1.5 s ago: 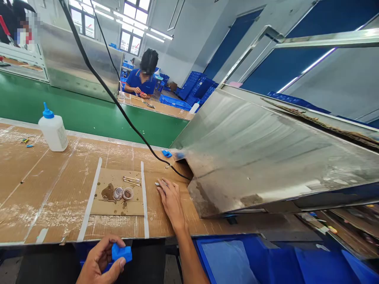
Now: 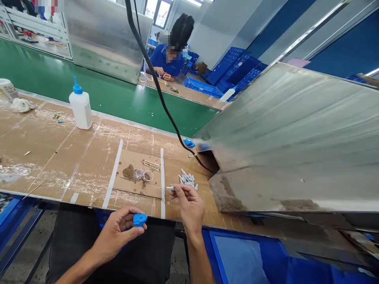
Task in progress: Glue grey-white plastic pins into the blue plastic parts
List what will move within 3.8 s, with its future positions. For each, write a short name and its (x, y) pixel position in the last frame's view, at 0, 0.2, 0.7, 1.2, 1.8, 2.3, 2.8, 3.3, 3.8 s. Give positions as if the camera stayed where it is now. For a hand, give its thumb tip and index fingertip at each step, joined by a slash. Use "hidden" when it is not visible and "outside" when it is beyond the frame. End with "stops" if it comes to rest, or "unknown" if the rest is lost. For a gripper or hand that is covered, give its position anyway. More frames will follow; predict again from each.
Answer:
blue plastic part: (140, 220) (138, 223) (131, 218) (123, 211) (128, 194) (135, 195) (135, 196) (131, 212) (101, 167)
grey-white plastic pin: (171, 188) (162, 182) (140, 171) (139, 171) (152, 180) (148, 193) (145, 195) (141, 215) (104, 158)
left hand: (143, 227)/(143, 216) (142, 231)/(142, 219) (128, 215)/(136, 211) (122, 205)/(130, 206) (128, 193)/(132, 192) (135, 194)/(138, 192) (134, 197)/(138, 194) (132, 215)/(138, 210) (102, 166)/(105, 165)
right hand: (175, 186)/(173, 187) (167, 182)/(166, 181) (142, 167)/(141, 168) (142, 168)/(141, 170) (158, 177)/(157, 178) (154, 192)/(153, 192) (148, 196)/(147, 195) (145, 218)/(142, 215) (170, 198)/(172, 189)

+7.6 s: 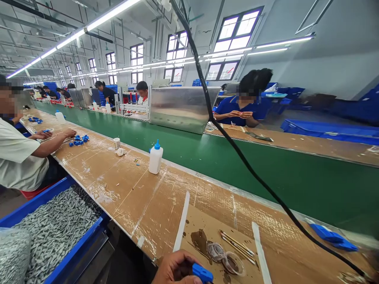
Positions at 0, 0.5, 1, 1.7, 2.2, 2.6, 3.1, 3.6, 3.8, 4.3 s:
blue plastic part: (203, 274) (188, 252) (182, 252) (183, 260) (180, 261) (180, 260) (187, 258) (205, 266) (206, 269) outside
grey-white plastic pin: hidden hidden hidden (223, 250) (226, 250) (225, 251) (236, 259) (233, 282) (227, 282) outside
left hand: outside/(201, 271) (189, 265)/(191, 247) (182, 252)/(184, 244) (181, 256)/(188, 251) (176, 253)/(185, 257) (176, 252)/(184, 257) (186, 252)/(192, 259) (203, 265)/(210, 267) (206, 269)/(214, 270) outside

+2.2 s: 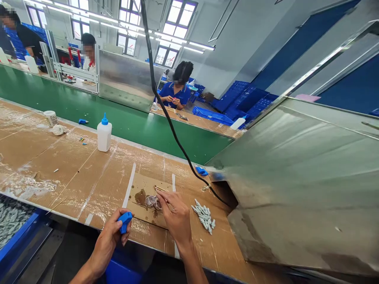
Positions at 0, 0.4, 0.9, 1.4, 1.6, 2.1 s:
blue plastic part: (125, 221) (125, 220) (131, 216) (143, 216) (143, 217) (142, 232)
grey-white plastic pin: (156, 199) (156, 199) (162, 202) (158, 218) (155, 220) (151, 234)
left hand: (121, 217)/(129, 216) (122, 215)/(129, 216) (130, 212)/(135, 215) (141, 215)/(146, 214) (143, 217)/(148, 215) (143, 233)/(149, 232)
right hand: (160, 197)/(156, 193) (159, 198)/(156, 194) (167, 204)/(165, 200) (165, 221)/(162, 216) (161, 222)/(158, 217) (153, 239)/(151, 234)

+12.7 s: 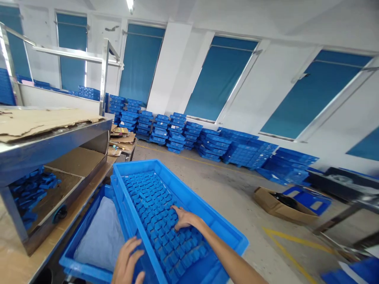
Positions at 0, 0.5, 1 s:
right hand: (177, 234)/(171, 208) (180, 242)/(171, 213) (177, 242)/(168, 214)

